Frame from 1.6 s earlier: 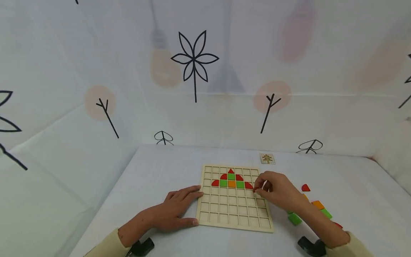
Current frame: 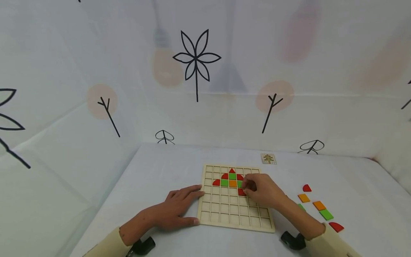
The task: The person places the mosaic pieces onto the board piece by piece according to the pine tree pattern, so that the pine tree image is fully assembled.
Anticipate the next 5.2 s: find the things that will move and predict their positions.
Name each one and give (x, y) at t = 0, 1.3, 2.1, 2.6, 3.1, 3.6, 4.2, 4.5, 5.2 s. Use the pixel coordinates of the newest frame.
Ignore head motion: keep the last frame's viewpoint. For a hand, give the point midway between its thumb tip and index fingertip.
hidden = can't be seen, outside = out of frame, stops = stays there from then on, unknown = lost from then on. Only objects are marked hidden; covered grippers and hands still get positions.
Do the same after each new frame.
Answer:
green square tile: (291, 209) (291, 209) (291, 209) (291, 209) (291, 209) (292, 210) (291, 209) (287, 206) (274, 205)
right hand: (249, 191) (293, 206) (293, 204) (291, 203) (293, 211) (296, 213) (294, 214) (291, 208) (278, 205)

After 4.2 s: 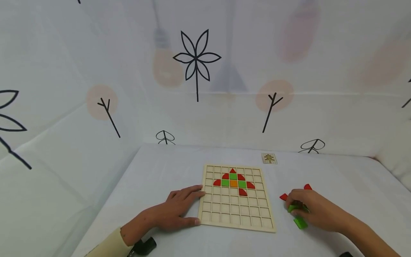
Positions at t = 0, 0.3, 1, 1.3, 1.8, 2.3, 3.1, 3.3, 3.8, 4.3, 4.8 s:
red quarter-circle tile: (284, 197) (284, 197) (284, 197) (284, 197) (285, 197) (287, 199) (263, 196) (253, 192) (232, 189) (225, 191) (225, 191)
green square tile: (292, 208) (288, 205) (275, 205) (278, 206) (283, 210) stops
right hand: (296, 213) (292, 208) (279, 205) (282, 208) (289, 201) (292, 203) (267, 196) (259, 192) (240, 188) (232, 190) (232, 190)

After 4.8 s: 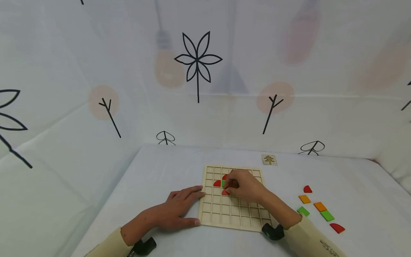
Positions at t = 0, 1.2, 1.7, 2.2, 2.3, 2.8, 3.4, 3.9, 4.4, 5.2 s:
green square tile: (282, 212) (282, 212) (283, 210) (283, 210) (283, 211) (271, 205) (253, 196) (238, 191) (234, 191) (234, 192)
right hand: (232, 191) (275, 201) (286, 213) (288, 213) (288, 212) (276, 205) (258, 196) (245, 190) (239, 189) (240, 191)

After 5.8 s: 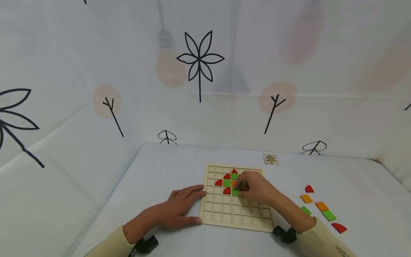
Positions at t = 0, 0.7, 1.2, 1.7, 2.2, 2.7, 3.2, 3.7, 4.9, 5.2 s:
red quarter-circle tile: (310, 189) (310, 189) (309, 189) (309, 189) (309, 189) (308, 189) (308, 188) (305, 185) (258, 199) (255, 202)
right hand: (243, 193) (254, 190) (285, 191) (306, 187) (311, 190) (313, 190) (313, 191) (311, 187) (265, 199) (261, 199)

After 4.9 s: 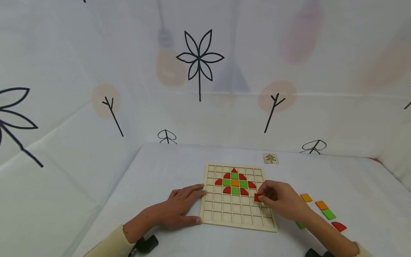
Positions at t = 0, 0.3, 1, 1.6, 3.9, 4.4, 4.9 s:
red quarter-circle tile: (339, 226) (339, 226) (339, 226) (339, 226) hidden (333, 221) (310, 210)

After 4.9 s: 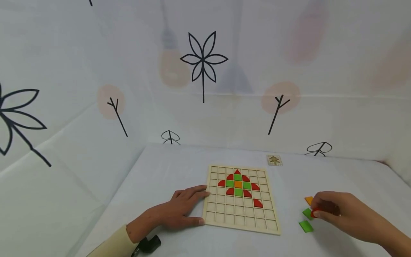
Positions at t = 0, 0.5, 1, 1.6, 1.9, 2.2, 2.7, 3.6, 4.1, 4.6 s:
red quarter-circle tile: (315, 213) (276, 205) (245, 195) (225, 193) (222, 196) (221, 199) stops
right hand: (319, 214) (281, 205) (251, 195) (232, 192) (230, 194) (228, 197) (230, 196) (277, 201) (308, 204) (313, 213)

